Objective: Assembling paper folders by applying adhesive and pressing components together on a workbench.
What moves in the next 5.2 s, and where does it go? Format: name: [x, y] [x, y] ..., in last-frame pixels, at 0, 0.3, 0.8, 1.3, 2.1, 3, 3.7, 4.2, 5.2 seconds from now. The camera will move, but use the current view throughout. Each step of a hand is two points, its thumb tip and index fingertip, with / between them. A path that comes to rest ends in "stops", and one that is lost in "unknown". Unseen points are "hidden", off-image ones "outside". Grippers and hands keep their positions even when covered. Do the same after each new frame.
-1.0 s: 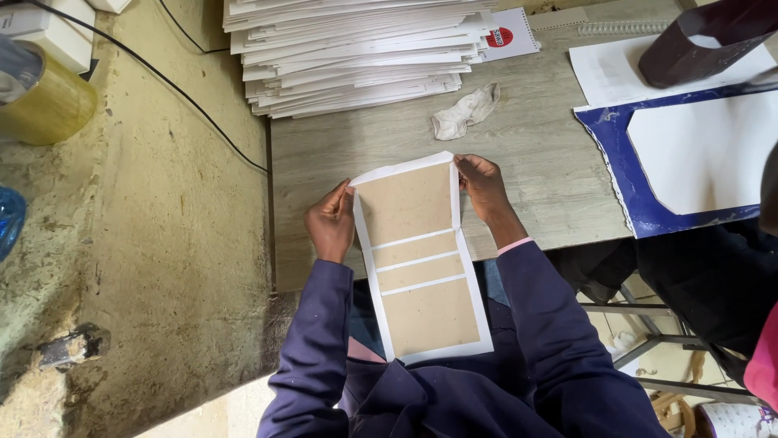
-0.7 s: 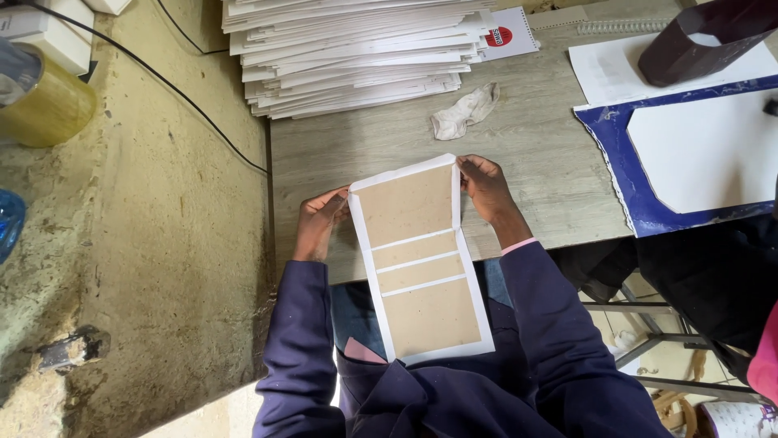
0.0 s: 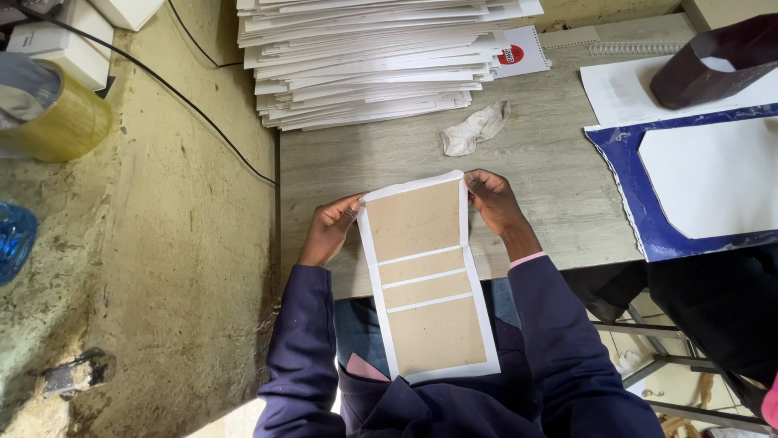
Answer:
white paper-covered cardboard folder: [427, 277] [424, 276] [424, 277] [427, 273] [427, 279] [425, 274] [424, 276] [433, 272] [396, 201]
crumpled white rag: [474, 129] [474, 129] [474, 129] [474, 129] [474, 129] [445, 138] [497, 157] [496, 158] [482, 188]
left hand: [359, 201]/[371, 192] [358, 198]/[367, 197] [356, 207]/[366, 202] [359, 190]/[364, 187] [379, 211]/[379, 194] [380, 206]/[383, 196] [350, 264]/[355, 275] [399, 260]/[392, 249] [377, 202]/[351, 183]
right hand: [466, 180]/[463, 185] [464, 177]/[460, 182] [467, 178]/[462, 184] [423, 189]/[429, 177] [383, 212]/[392, 194] [427, 158]/[427, 158] [490, 184]/[488, 183] [486, 183]/[489, 182] [488, 198]/[489, 192]

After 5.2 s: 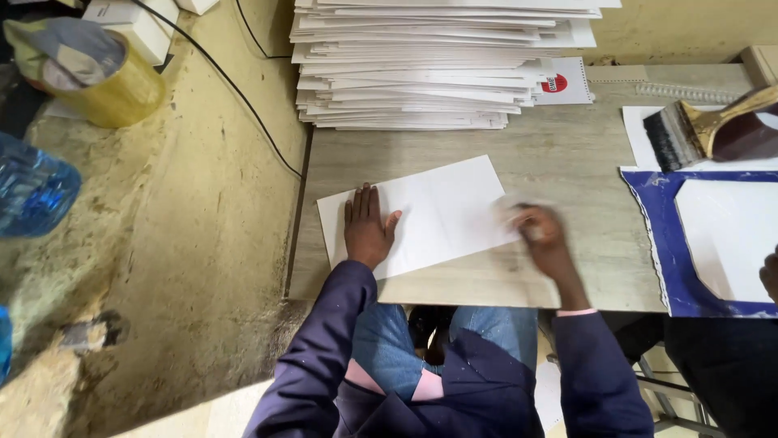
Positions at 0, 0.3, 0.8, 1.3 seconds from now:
crumpled white rag: [508, 218] [456, 192] [436, 196] [429, 158]
right hand: [513, 228]/[514, 222] [445, 216]/[444, 217] [430, 232]/[430, 234] [413, 186]/[410, 186]

